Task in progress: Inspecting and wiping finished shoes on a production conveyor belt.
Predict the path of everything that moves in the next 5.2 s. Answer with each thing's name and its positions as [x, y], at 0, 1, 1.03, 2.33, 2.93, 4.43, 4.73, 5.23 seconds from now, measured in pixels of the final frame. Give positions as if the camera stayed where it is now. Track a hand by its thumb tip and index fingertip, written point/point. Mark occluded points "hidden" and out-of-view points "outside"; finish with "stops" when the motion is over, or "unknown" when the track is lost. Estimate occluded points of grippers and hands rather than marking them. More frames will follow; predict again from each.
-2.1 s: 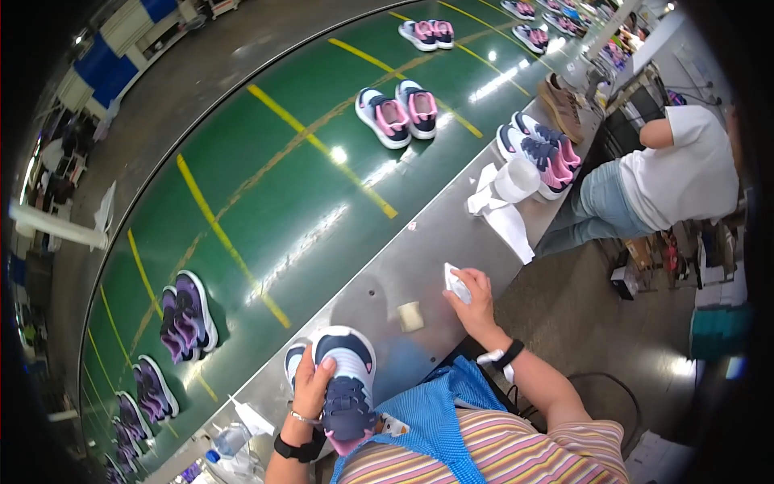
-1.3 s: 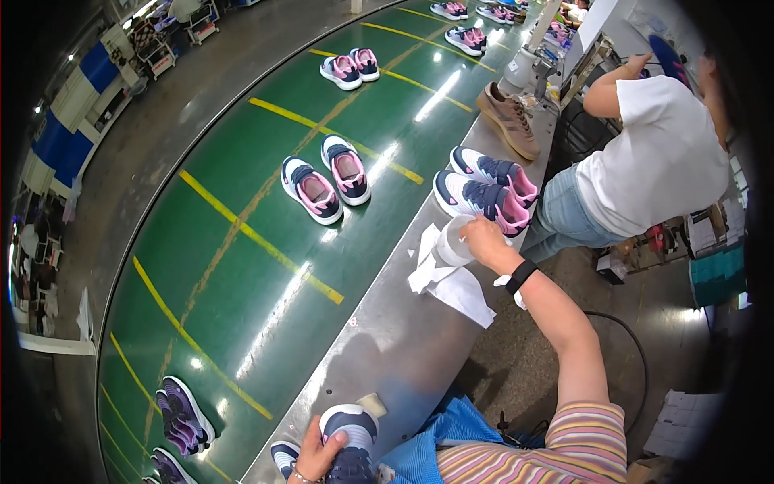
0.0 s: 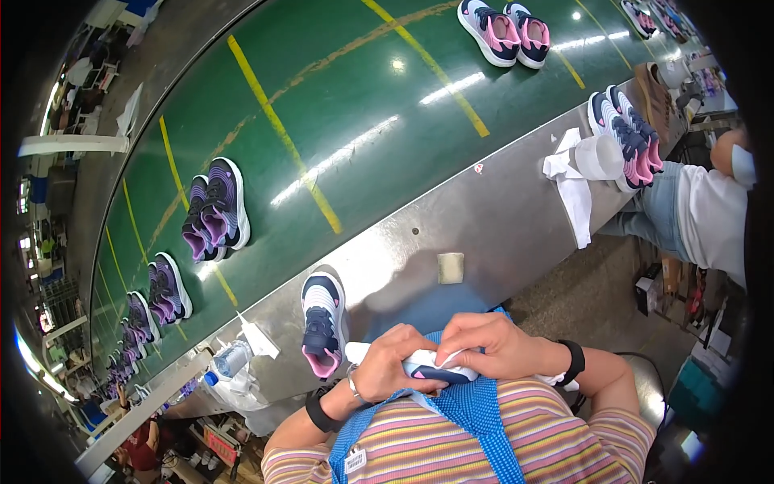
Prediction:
navy, white and pink sneaker: [423, 367] [404, 378] [403, 376] [371, 307] [394, 281] [379, 315] [376, 319] [352, 333]
navy, white and pink sneaker: [322, 323] [322, 323] [322, 323] [322, 323] [306, 334] [320, 340] [299, 348] [300, 372]
small white wiping cloth: [447, 359] [456, 380] [454, 378] [444, 301] [488, 248] stops
left hand: [435, 382]/[436, 350] [415, 396]/[413, 363] [413, 395]/[412, 362] [338, 274]/[364, 274] [313, 351]/[299, 332] [336, 339]/[330, 310] [301, 343]/[291, 319] [291, 358]/[282, 341]
right hand: [460, 360]/[448, 358] [457, 385]/[447, 386] [456, 382]/[446, 383] [453, 283]/[446, 279] [409, 313]/[419, 270] [389, 317]/[375, 294] [403, 313]/[390, 289] [403, 328]/[382, 304]

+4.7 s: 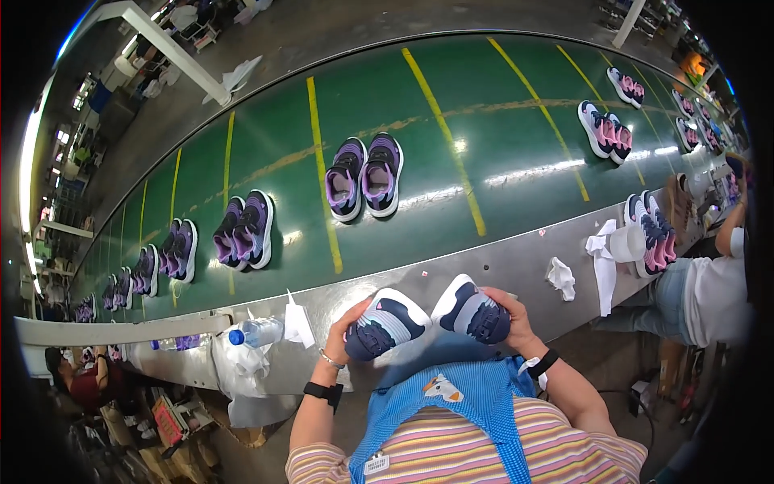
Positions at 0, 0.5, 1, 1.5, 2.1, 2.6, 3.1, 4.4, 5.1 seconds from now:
navy, white and pink sneaker: [472, 311] [451, 315] [443, 309] [442, 309] [454, 272] [532, 64] [519, 73] stops
navy, white and pink sneaker: [387, 324] [389, 342] [389, 324] [392, 322] [412, 301] [504, 66] [493, 67] stops
black and purple sneaker: [346, 179] [346, 179] [346, 179] [346, 179] [346, 179] [370, 152] [354, 211] [369, 319] [348, 336]
black and purple sneaker: [382, 175] [382, 175] [382, 175] [382, 175] [382, 175] [408, 146] [395, 200] [413, 318] [403, 331]
left hand: [370, 331]/[370, 305] [358, 340]/[363, 317] [393, 359]/[364, 324] [383, 336]/[381, 319] [383, 322]/[388, 319] [386, 227]/[382, 196] [397, 284]/[389, 271] [375, 327]/[384, 314] [340, 352]/[345, 331]
right hand: [483, 319]/[482, 294] [484, 329]/[481, 299] [463, 344]/[476, 297] [461, 326]/[458, 301] [437, 339]/[435, 337] [519, 101]/[515, 90] [451, 221]/[449, 196] [428, 317]/[414, 316] [434, 335]/[426, 304]

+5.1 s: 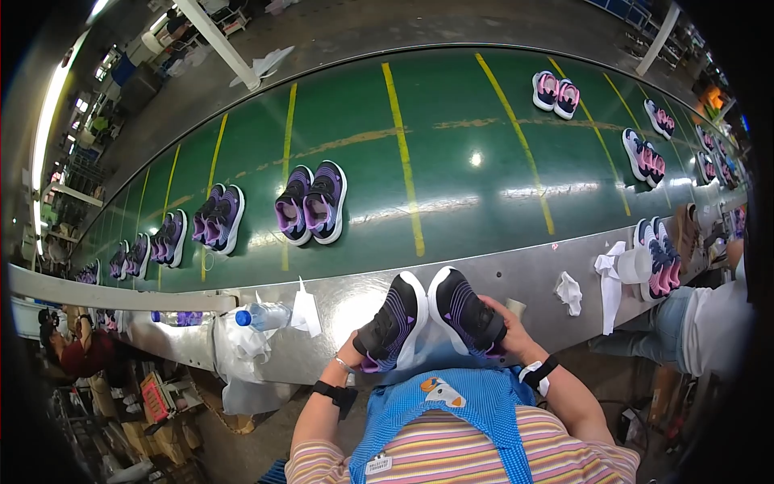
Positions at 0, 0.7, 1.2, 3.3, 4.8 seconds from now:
small white wiping cloth: [568, 293] [568, 293] [568, 293] [456, 358] [438, 359]
black and purple sneaker: [393, 323] [385, 314] [353, 307] stops
black and purple sneaker: [467, 315] [456, 307] [432, 322] [451, 365] [399, 360]
left hand: [382, 339]/[387, 320] [363, 347]/[354, 312] [416, 299]/[398, 275] [453, 385]/[461, 360] [418, 373]/[431, 309]
right hand: [480, 326]/[476, 297] [472, 333]/[475, 300] [460, 354]/[468, 317] [467, 359]/[463, 353] [440, 361]/[435, 358]

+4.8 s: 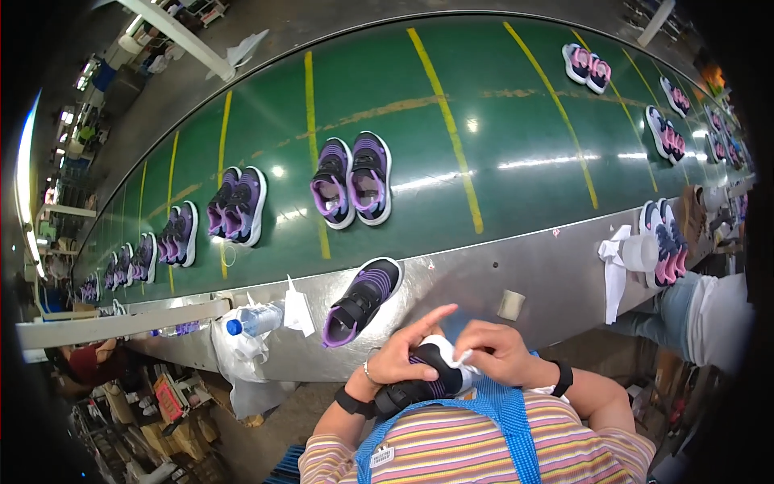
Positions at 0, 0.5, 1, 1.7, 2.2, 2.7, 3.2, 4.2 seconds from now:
small white wiping cloth: [460, 358] [525, 326] [387, 303] [367, 336] [346, 311] [421, 358] [522, 303] [522, 303]
black and purple sneaker: [362, 301] [350, 305] [382, 359] [366, 373] [363, 367] [347, 356] [356, 327] [335, 313]
black and purple sneaker: [426, 375] [377, 347] [377, 347] [377, 347] [377, 347] [377, 347] [377, 347] [374, 321]
left hand: [441, 376]/[449, 306] [424, 291]/[398, 253] [387, 345]/[385, 300] [372, 366]/[375, 326] [360, 326]/[378, 307] [335, 329]/[354, 316] [356, 314]/[330, 298] [329, 308]/[350, 300]
right hand: [462, 361]/[456, 358] [526, 307]/[521, 306] [402, 309]/[399, 300] [384, 341]/[370, 338] [360, 307]/[352, 305] [440, 347]/[430, 343] [439, 350]/[455, 309] [431, 314]/[421, 298]

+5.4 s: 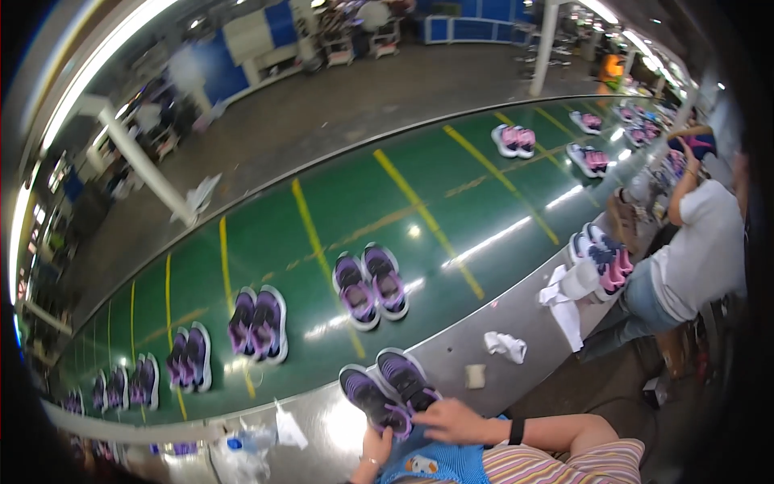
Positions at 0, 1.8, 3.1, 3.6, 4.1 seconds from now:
black and purple sneaker: [375, 402] [489, 204] stops
black and purple sneaker: [408, 381] [520, 207] stops
black and purple sneaker: [354, 290] [355, 423] [313, 440] [331, 427] [326, 436]
black and purple sneaker: [385, 281] [395, 408] [380, 421] [367, 412] [370, 420]
left hand: [391, 427]/[380, 417] [366, 438]/[361, 417] [319, 450]/[297, 428] [339, 442]/[320, 423] [318, 434]/[320, 421]
right hand: [430, 433]/[414, 415] [426, 423]/[411, 394] [422, 427]/[416, 390] [401, 419]/[400, 389] [394, 409]/[389, 396]

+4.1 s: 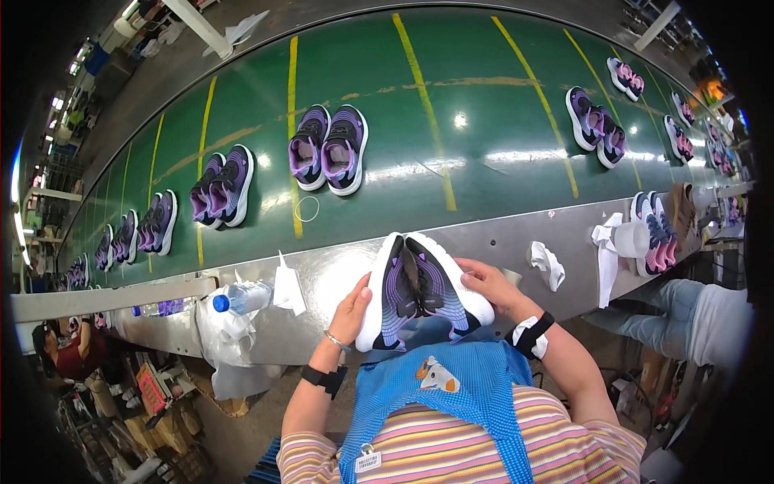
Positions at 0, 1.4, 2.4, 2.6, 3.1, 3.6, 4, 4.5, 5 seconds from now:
black and purple sneaker: [387, 294] [357, 271] [379, 253] [432, 217] [432, 41] [449, 40] stops
black and purple sneaker: [447, 284] [420, 261] [441, 239] [488, 213] [465, 45] [481, 39] stops
black and purple sneaker: [310, 148] [310, 148] [310, 148] [310, 148] [310, 148] [322, 149] [350, 213] [352, 277] [338, 279]
black and purple sneaker: [345, 150] [345, 150] [345, 150] [345, 150] [345, 150] [357, 141] [408, 204] [398, 279] [400, 278]
left hand: [367, 290]/[368, 274] [328, 274]/[361, 265] [361, 276]/[375, 259] [415, 243]/[417, 219] [463, 61]/[448, 55] [319, 176]/[319, 166] [341, 253]/[354, 233] [344, 301]/[359, 289] [332, 289]/[344, 277]
right hand: [459, 278]/[452, 262] [455, 257]/[430, 256] [468, 267]/[453, 258] [496, 237]/[489, 226] [495, 57]/[503, 59] [376, 165]/[392, 152] [422, 231]/[412, 220] [413, 288]/[398, 283] [416, 288]/[406, 275]

